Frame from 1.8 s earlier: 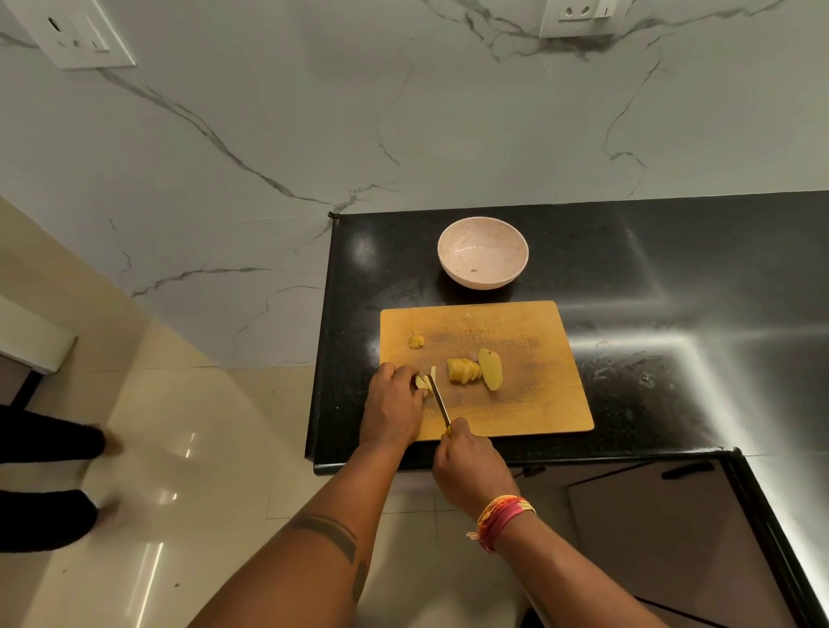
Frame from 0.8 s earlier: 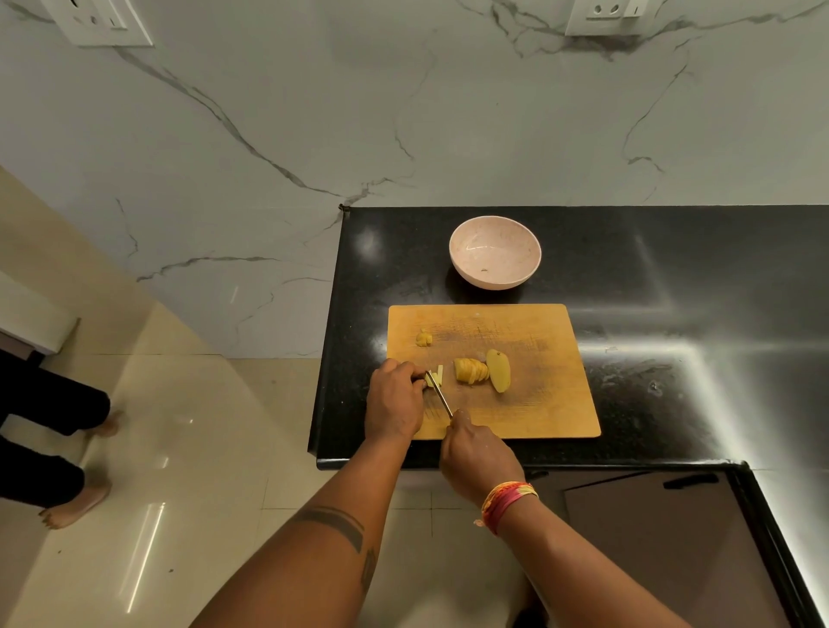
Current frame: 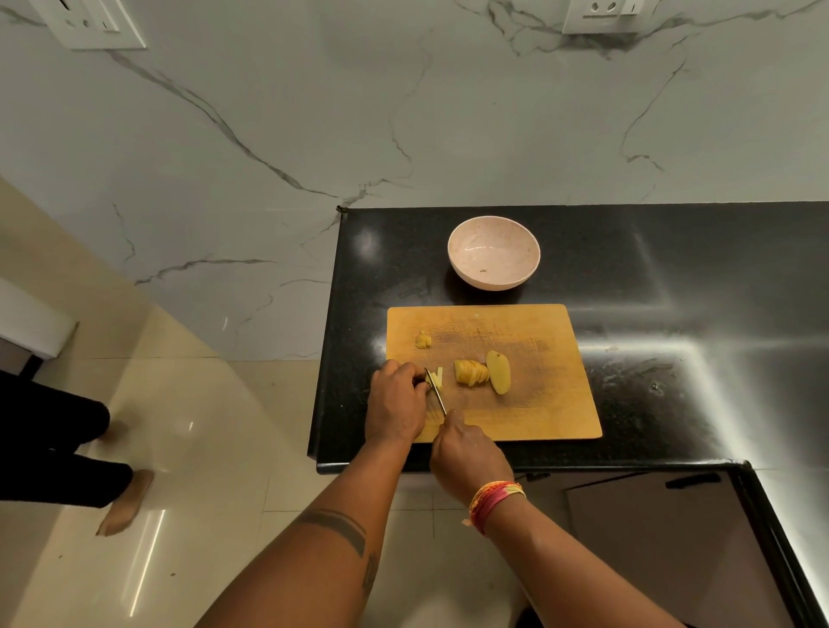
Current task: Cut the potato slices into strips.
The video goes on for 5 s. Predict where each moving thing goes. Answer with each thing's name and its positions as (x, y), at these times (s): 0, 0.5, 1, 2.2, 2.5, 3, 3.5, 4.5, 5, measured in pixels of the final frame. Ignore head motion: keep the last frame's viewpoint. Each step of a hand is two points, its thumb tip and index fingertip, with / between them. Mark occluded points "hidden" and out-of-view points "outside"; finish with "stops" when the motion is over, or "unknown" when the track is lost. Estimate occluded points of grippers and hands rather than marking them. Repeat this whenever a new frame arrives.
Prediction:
yellow-handled knife: (440, 400) (440, 400) (446, 419) (457, 400) (453, 406) (452, 401) (449, 399) (451, 416) (445, 400)
right hand: (448, 434)/(446, 424) (448, 441)/(446, 428) (455, 461)/(452, 462) (462, 432)/(459, 436) (460, 436)/(458, 441) (454, 430)/(454, 436) (454, 430)/(452, 431) (460, 456)/(458, 458) (451, 434)/(449, 434)

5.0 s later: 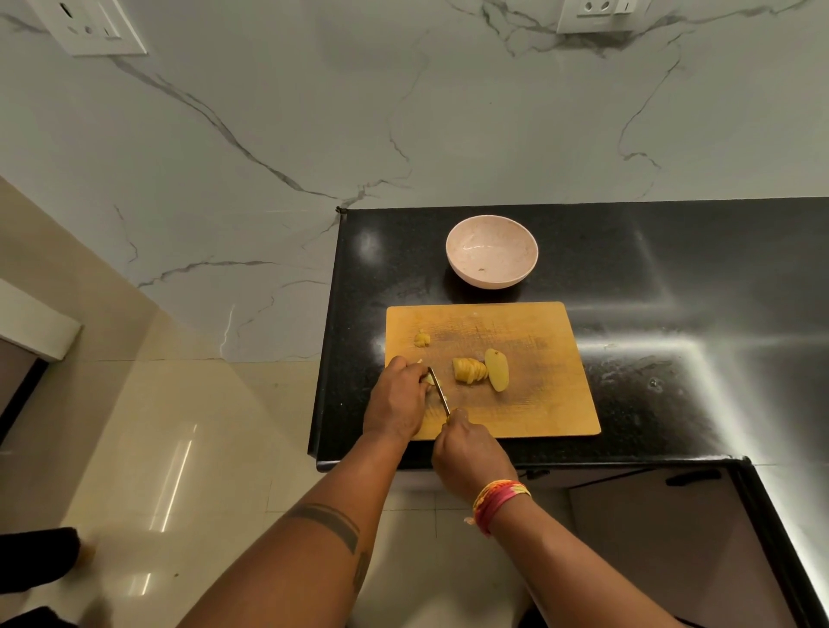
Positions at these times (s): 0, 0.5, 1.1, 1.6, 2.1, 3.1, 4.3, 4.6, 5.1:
yellow-handled knife: (443, 398) (436, 394) (442, 404) (433, 398) (444, 415) (453, 408) (436, 382) (431, 382) (432, 388)
potato slice, cut into pieces: (430, 379) (433, 385) (430, 384) (430, 384) (432, 381) (436, 382) (432, 355) stops
left hand: (425, 378)/(424, 361) (423, 376)/(422, 373) (419, 384)/(418, 365) (414, 377)/(418, 373) (421, 375)/(417, 370) (442, 399)/(427, 364) (419, 357)/(416, 350) stops
right hand: (449, 431)/(447, 431) (441, 428)/(441, 424) (449, 437)/(445, 443) (436, 431)/(436, 432) (451, 450)/(450, 457) (451, 444)/(448, 449) (440, 417)/(442, 407) (436, 416)/(433, 417) (439, 428)/(435, 422)

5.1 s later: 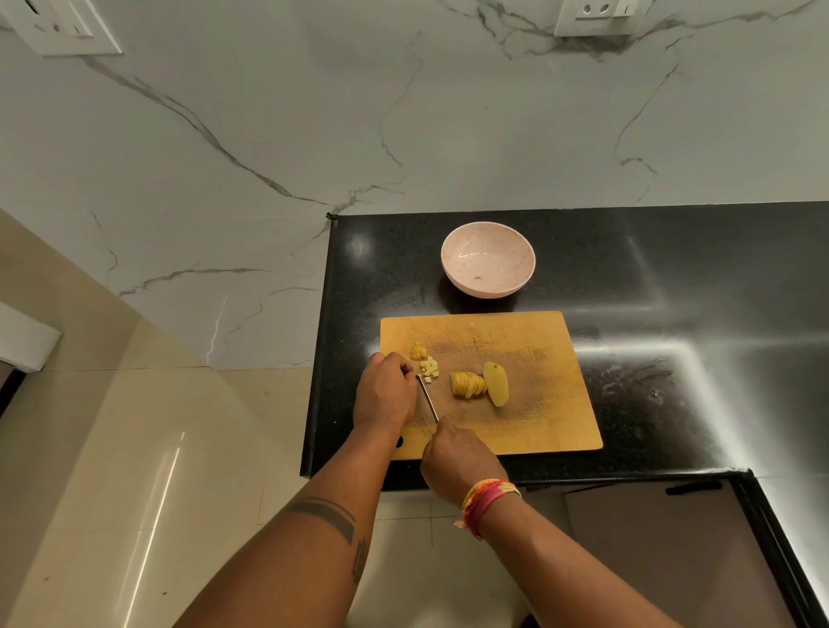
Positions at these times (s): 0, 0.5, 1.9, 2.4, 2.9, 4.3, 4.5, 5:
yellow-handled knife: (430, 404) (456, 398) (466, 394) (466, 395) (459, 416) (451, 435) (455, 444) (442, 420)
potato slice, cut into pieces: hidden hidden (453, 379) (452, 381) (434, 396) (434, 406) stops
left hand: (412, 367)/(409, 365) (418, 372)/(420, 369) (456, 388)/(453, 370) (453, 390)/(449, 369) (428, 400)/(427, 379) (436, 410)/(431, 383) (434, 409)/(430, 384) (428, 407)/(427, 390)
right hand: (438, 447)/(434, 440) (459, 433)/(456, 436) (471, 428)/(466, 429) (471, 428)/(467, 431) (461, 450)/(461, 455) (462, 482)/(457, 486) (461, 481)/(459, 490) (448, 458)/(446, 462)

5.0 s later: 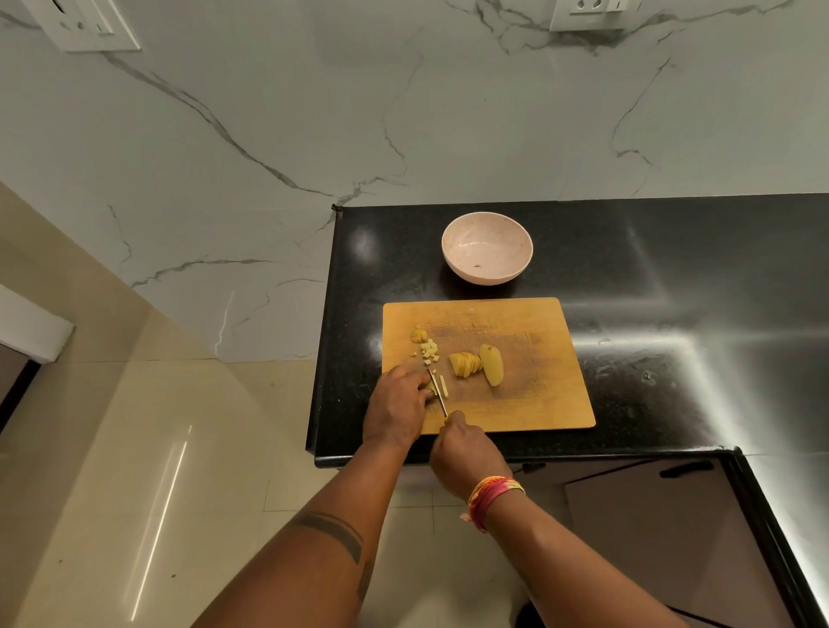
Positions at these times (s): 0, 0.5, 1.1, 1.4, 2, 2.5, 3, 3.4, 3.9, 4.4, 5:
yellow-handled knife: (440, 398) (451, 422) (437, 401) (448, 419) (463, 404) (458, 400) (464, 403) (459, 408) (460, 405) (454, 407) (444, 396)
left hand: (427, 386)/(427, 370) (428, 388)/(428, 372) (424, 388)/(424, 379) (426, 387)/(427, 370) (450, 389)/(425, 363) (432, 392)/(428, 360) (431, 388)/(434, 360) stops
right hand: (446, 433)/(444, 437) (457, 455)/(454, 465) (444, 434)/(442, 442) (453, 453)/(451, 463) (467, 434)/(467, 444) (464, 431)/(463, 439) (471, 431)/(473, 440) (465, 435)/(467, 446) (465, 434)/(465, 444) (458, 436)/(458, 445) (450, 432)/(450, 438)

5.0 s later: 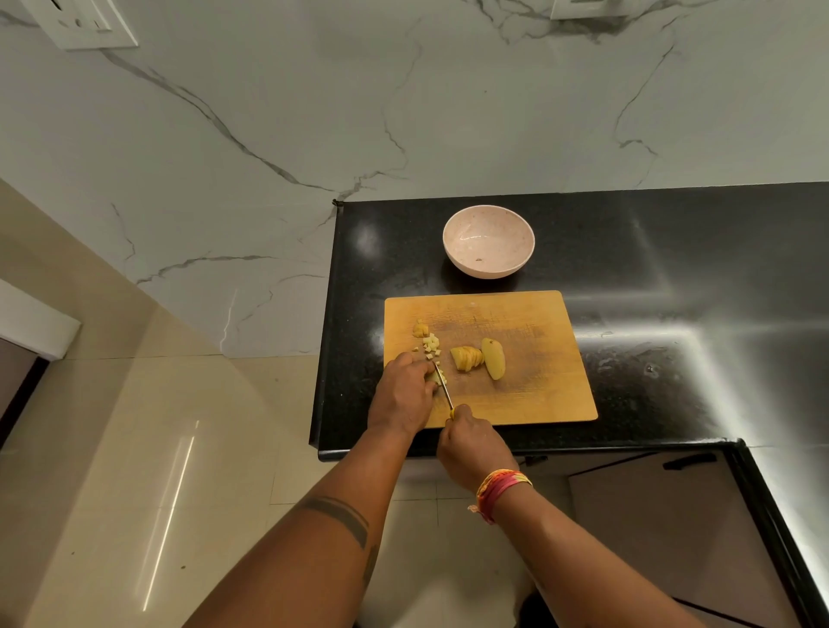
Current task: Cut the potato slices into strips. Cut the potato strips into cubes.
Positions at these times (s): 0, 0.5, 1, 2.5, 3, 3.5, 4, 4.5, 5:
yellow-handled knife: (446, 390) (457, 412) (440, 390) (443, 371) (457, 379) (448, 351) (448, 351) (462, 359) (479, 371)
potato slice, cut into pieces: (438, 378) (437, 378) (436, 377) (433, 339) hidden hidden hidden hidden hidden
left hand: (433, 377)/(430, 360) (436, 380)/(430, 357) (430, 382)/(429, 367) (426, 345)/(423, 331) (444, 366)/(446, 358) (431, 328)/(434, 325) (423, 335)/(422, 324) (451, 346)/(451, 333) (459, 360)/(456, 344)
right hand: (452, 426)/(452, 431) (464, 445)/(463, 456) (447, 424)/(447, 432) (443, 402)/(442, 411) (456, 408)/(455, 417) (444, 381)/(444, 387) (435, 378)/(439, 381) (457, 393)/(453, 402) (475, 399)/(473, 400)

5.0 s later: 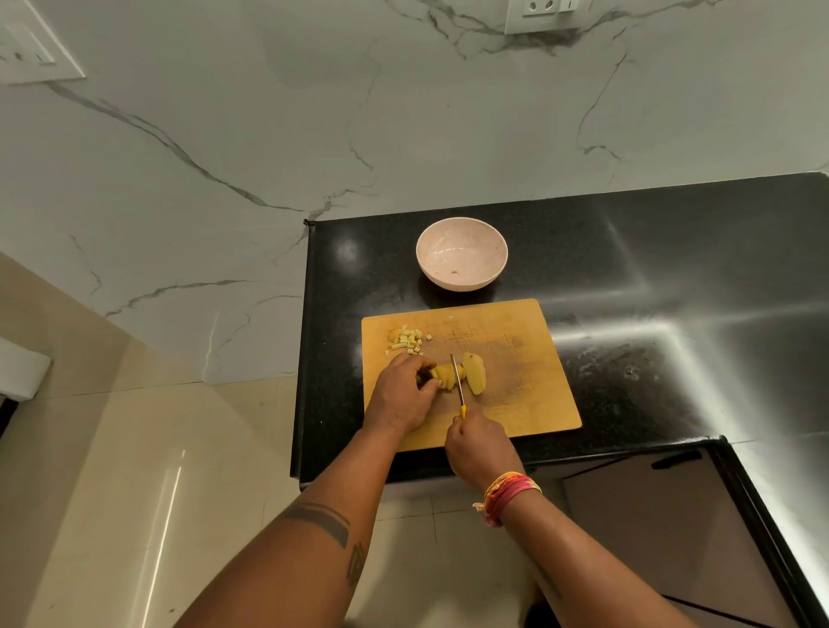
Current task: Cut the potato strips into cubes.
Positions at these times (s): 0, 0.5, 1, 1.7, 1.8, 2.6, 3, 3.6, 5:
yellow-handled knife: (460, 387) (440, 405) (426, 405) (420, 402) (420, 409) (417, 411) (415, 410) (416, 415) (439, 403)
potato slice, cut into pieces: (435, 374) (414, 395) stops
left hand: (439, 378)/(435, 361) (412, 399)/(409, 375) (413, 399)/(407, 375) (409, 396)/(407, 379) (410, 397)/(406, 378) (404, 398)/(402, 379) (405, 396)/(402, 380) (400, 399)/(402, 384) (421, 397)/(408, 374)
right hand: (457, 417)/(456, 418) (440, 433)/(444, 443) (434, 448)/(433, 392) (434, 452)/(426, 396) (438, 464)/(430, 405) (431, 460)/(427, 400) (430, 462)/(426, 402) (427, 464)/(426, 404) (449, 451)/(447, 395)

